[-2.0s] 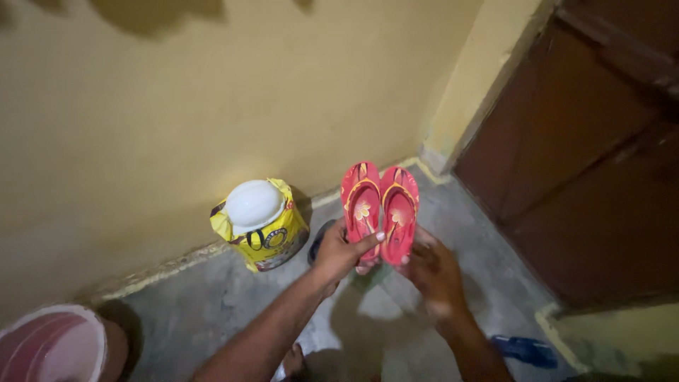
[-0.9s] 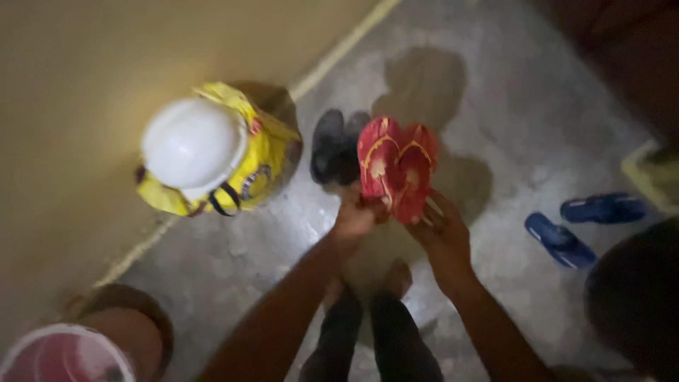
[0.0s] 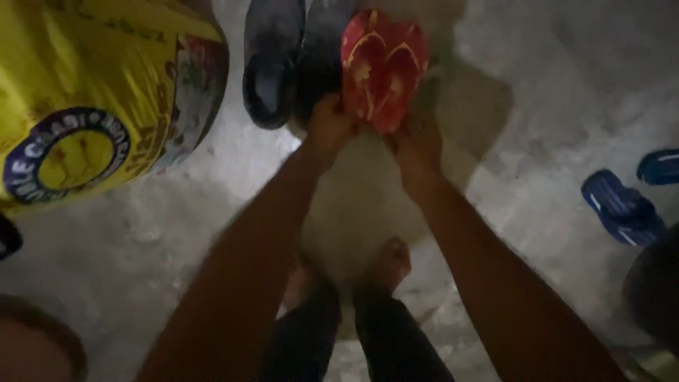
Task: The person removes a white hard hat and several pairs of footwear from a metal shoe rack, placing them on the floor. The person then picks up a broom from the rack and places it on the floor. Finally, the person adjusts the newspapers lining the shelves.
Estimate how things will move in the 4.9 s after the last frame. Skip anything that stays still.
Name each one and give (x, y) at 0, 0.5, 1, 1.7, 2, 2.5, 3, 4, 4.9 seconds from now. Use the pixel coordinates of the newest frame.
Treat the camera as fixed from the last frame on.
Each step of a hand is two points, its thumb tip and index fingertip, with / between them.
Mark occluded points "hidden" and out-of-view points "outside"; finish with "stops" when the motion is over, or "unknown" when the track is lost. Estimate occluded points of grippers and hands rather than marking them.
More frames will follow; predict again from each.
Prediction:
pair of red flip-flops: (383, 70) (383, 62) (385, 114) stops
left hand: (361, 110)/(363, 104) (354, 115)/(342, 101) (332, 132)/(324, 62) unknown
right hand: (396, 119)/(391, 106) (396, 121)/(398, 106) (438, 153)/(478, 112) unknown

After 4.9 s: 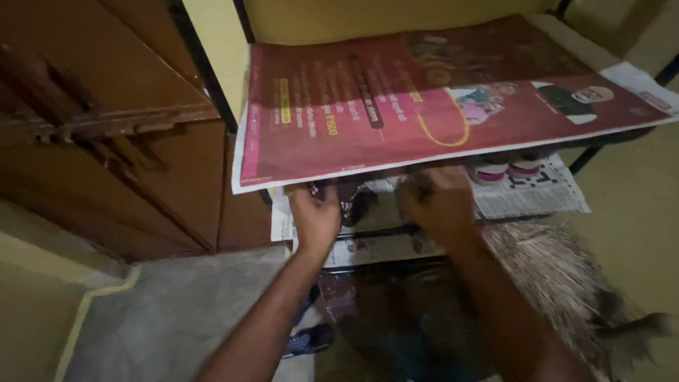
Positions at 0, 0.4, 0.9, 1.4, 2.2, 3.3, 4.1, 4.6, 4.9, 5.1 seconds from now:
pair of pink shoes with flowers: hidden hidden (449, 182) (418, 182) (406, 198) (300, 364) outside outside outside outside
dark maroon studded cloth: (346, 202) (338, 195) (323, 208) stops
left hand: (333, 180)/(326, 194) (358, 185)/(328, 163) (383, 180)/(387, 179) (394, 219)/(409, 203) (382, 247)/(377, 209) (262, 362)/(296, 355) outside outside outside outside
right hand: (398, 190)/(412, 187) (413, 181)/(422, 189) (447, 215)/(450, 196) (446, 219)/(448, 186) (395, 233)/(404, 210) outside outside outside outside outside

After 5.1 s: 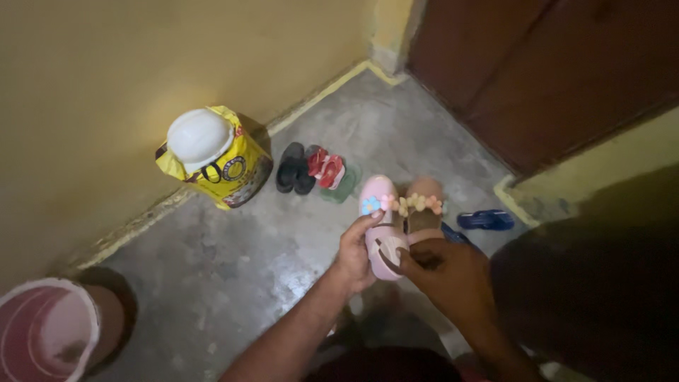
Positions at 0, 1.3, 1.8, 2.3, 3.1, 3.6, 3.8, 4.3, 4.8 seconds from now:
pair of pink shoes with flowers: (401, 222) (320, 168) (317, 181) (314, 184) (317, 205) (318, 219) stops
left hand: (373, 217)/(399, 216) (311, 179)/(303, 177) (310, 193)/(311, 186) (312, 204)/(308, 192) (324, 161)/(322, 135) (371, 127)/(373, 68) (419, 140)/(425, 55) outside outside
right hand: (400, 257)/(411, 255) (309, 180)/(320, 188) (318, 198)/(322, 201) (315, 203)/(313, 195) (345, 178)/(357, 154) (411, 173)/(452, 136) (480, 225)/(543, 185) outside outside

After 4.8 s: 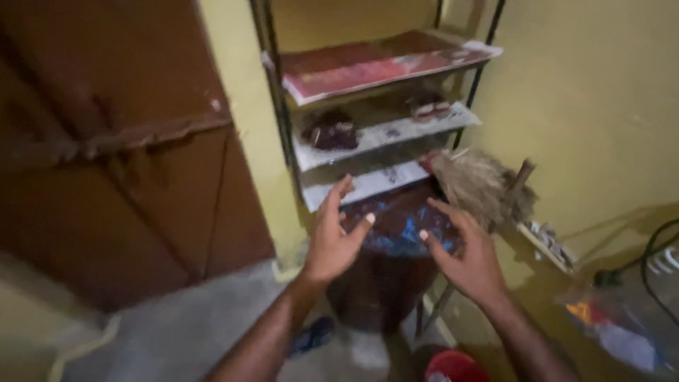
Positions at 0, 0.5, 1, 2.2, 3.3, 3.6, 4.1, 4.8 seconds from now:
pair of pink and white sandals: (428, 106) (428, 106) (428, 106) (410, 124) (322, 213) (243, 317) outside outside
left hand: (369, 217)/(346, 176) (401, 144)/(397, 122) (400, 125)/(384, 120) (402, 133)/(388, 122) (333, 218)/(332, 210) (239, 346)/(247, 324) outside outside
right hand: (428, 238)/(433, 204) (429, 154)/(437, 131) (423, 121)/(423, 101) (417, 126)/(422, 117) (361, 234)/(350, 211) (300, 350)/(267, 344) outside outside

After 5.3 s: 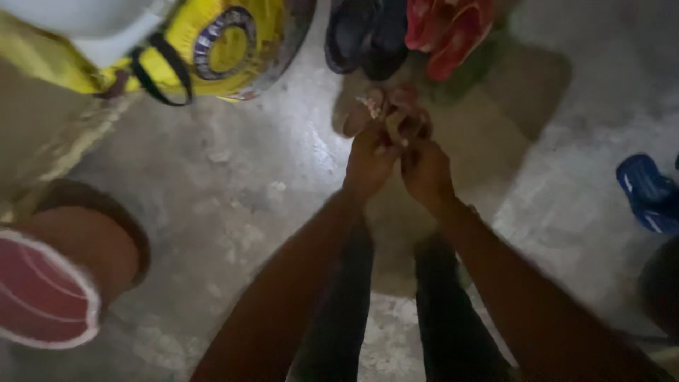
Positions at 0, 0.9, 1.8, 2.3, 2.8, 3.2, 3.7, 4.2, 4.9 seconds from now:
pair of pink and white sandals: (404, 121) (394, 99) (358, 156) stops
blue flip-flop: outside outside outside outside outside outside outside outside (552, 177)
blue flip-flop: (648, 193) (648, 193) (648, 193) (648, 193) outside outside outside outside (615, 218)
left hand: (405, 144)/(396, 133) (416, 140)/(407, 116) (661, 277)/(636, 242) outside (673, 285)/outside outside outside (633, 269)/(660, 266) (512, 246)/(530, 227)
right hand: (406, 148)/(407, 151) (408, 154)/(418, 123) (591, 292)/(644, 282) (618, 290)/(667, 294) (606, 284)/(618, 284) (624, 299)/(632, 293) (611, 289)/(625, 293) (662, 291)/(661, 273) (520, 241)/(533, 215)

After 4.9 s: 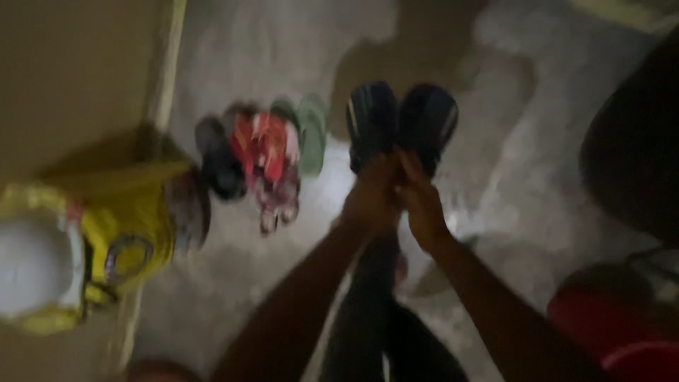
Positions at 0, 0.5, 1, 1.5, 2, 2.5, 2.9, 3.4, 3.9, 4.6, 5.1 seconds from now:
blue flip-flop: (372, 125) (243, 168) (195, 159) (150, 213) (150, 213) hidden hidden hidden hidden hidden hidden
blue flip-flop: (424, 127) (293, 153) (253, 138) (195, 167) (195, 167) hidden hidden hidden hidden hidden hidden
left hand: (403, 194)/(403, 169) (285, 213)/(275, 188) (250, 195)/(234, 169) (239, 221)/(242, 190) unknown
right hand: (404, 186)/(403, 154) (290, 208)/(279, 183) (243, 182)/(242, 164) (245, 175)/(251, 144) unknown

